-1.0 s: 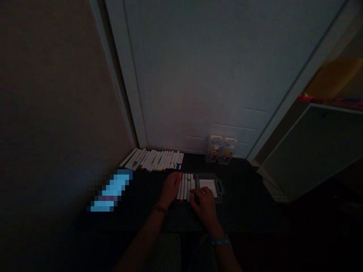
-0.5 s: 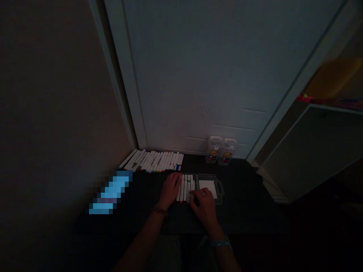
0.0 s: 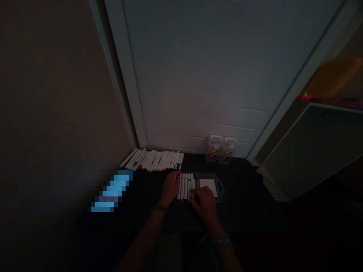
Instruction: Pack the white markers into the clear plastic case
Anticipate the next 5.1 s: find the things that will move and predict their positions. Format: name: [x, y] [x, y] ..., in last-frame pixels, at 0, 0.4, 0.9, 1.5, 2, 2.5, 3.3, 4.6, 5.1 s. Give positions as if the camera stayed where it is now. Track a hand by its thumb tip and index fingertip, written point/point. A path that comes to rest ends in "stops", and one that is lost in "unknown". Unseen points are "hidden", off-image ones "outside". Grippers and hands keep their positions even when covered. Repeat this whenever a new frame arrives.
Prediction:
left hand: [178, 178]/[182, 173] [179, 178]/[182, 173] [191, 186]/[196, 178] stops
right hand: [193, 196]/[191, 192] [193, 196]/[191, 192] [193, 196]/[192, 187] [193, 197]/[191, 189] [193, 197]/[191, 190] [195, 196]/[191, 190] [201, 191]/[198, 186] [197, 192]/[199, 186] [197, 192]/[199, 186]

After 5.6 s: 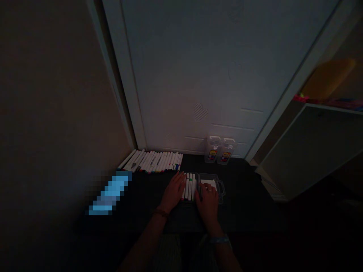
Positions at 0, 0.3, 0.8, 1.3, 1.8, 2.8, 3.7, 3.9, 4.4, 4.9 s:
left hand: [185, 182]/[187, 175] [185, 182]/[187, 175] [186, 182]/[188, 176] [185, 184]/[188, 177] [184, 182]/[187, 177] [188, 185]/[191, 183] [180, 179]/[184, 174] [180, 179]/[183, 173] [178, 166]/[178, 164] [182, 165]/[183, 164]
right hand: [199, 191]/[199, 184] [196, 192]/[194, 182] [191, 196]/[188, 186] [190, 198]/[188, 186] [192, 197]/[187, 191] [195, 193]/[192, 185] [199, 193]/[199, 181] [200, 193]/[200, 179] [199, 191]/[198, 180] [199, 190]/[198, 183]

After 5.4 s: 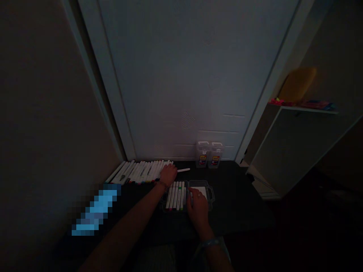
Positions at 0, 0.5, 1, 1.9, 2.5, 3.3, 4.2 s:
white marker with purple band: [180, 171] [178, 184] [180, 194] [180, 195] [179, 195] [183, 193] [182, 196]
left hand: [177, 172]/[177, 173] [173, 190]/[174, 187] [176, 198]/[178, 196] [172, 196]/[173, 194] [173, 197]/[174, 196] [167, 195]/[174, 185] [176, 200]/[178, 195]
right hand: [191, 196]/[189, 190] [193, 195]/[197, 182] [194, 195]/[195, 187] [195, 195]/[193, 190] stops

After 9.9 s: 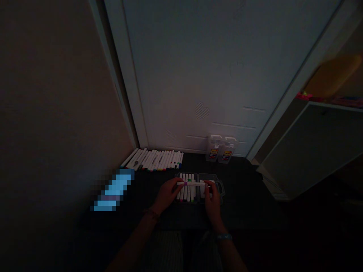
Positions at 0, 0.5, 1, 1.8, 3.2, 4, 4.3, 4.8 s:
white marker with purple band: [192, 184] [192, 184] [192, 184] [191, 184] [189, 185] [184, 181] [186, 182] [188, 182]
left hand: [183, 185]/[184, 183] [183, 186]/[184, 183] [183, 186]/[184, 183] [179, 183]/[180, 184] [177, 180]/[178, 184] [185, 168]/[186, 167] [187, 171]/[190, 169] [188, 172]/[190, 167]
right hand: [207, 187]/[205, 182] [208, 186]/[204, 182] [208, 186]/[205, 182] [206, 187]/[203, 182] [198, 191]/[197, 185] [187, 202]/[184, 196] [184, 206]/[180, 201] [186, 204]/[181, 200]

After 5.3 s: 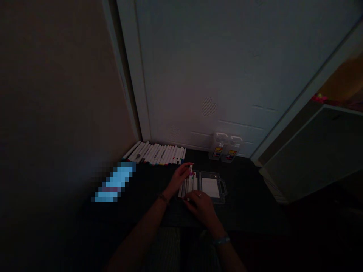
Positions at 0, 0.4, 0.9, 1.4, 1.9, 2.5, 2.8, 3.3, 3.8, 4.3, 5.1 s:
white marker with purple band: [190, 180] [190, 179] [190, 180] [193, 177] [202, 177] [199, 182] [202, 185] [204, 186] [198, 187] stops
left hand: [191, 170]/[193, 165] [190, 170]/[194, 162] [191, 170]/[193, 164] [186, 167]/[187, 163] [188, 170]/[189, 164] [193, 177]/[197, 169] [196, 181]/[199, 173] [197, 184]/[198, 172] [197, 185]/[200, 177] stops
right hand: [186, 201]/[185, 199] [186, 201]/[183, 195] [186, 200]/[183, 198] [200, 191]/[199, 182] [207, 188]/[207, 181] [204, 195]/[200, 186] [204, 194]/[201, 186] [206, 194]/[204, 186] [199, 198]/[197, 190] [199, 198]/[197, 190] [200, 201]/[198, 191]

